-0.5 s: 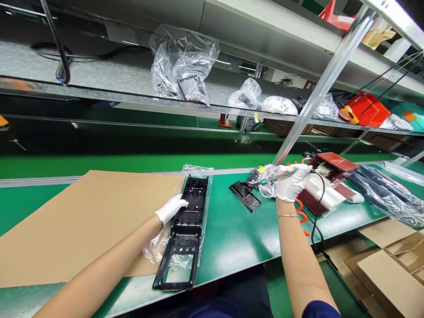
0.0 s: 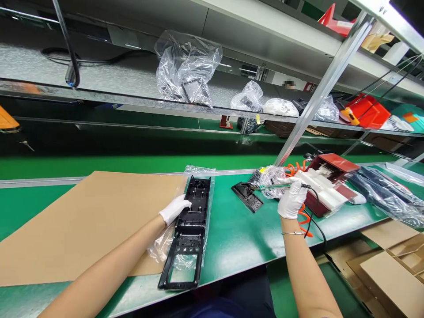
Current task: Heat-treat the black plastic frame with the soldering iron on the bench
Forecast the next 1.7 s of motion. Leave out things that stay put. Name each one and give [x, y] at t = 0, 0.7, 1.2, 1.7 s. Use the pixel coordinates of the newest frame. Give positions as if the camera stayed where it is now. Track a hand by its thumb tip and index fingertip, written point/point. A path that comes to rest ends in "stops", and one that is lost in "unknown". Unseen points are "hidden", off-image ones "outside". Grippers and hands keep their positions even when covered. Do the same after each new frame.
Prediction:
green-handled soldering iron: [275, 186] [280, 196] [274, 197] [274, 199]
right hand: [299, 181]/[290, 183] [306, 198]/[299, 194] [284, 197]/[280, 194] [277, 208]/[273, 205]

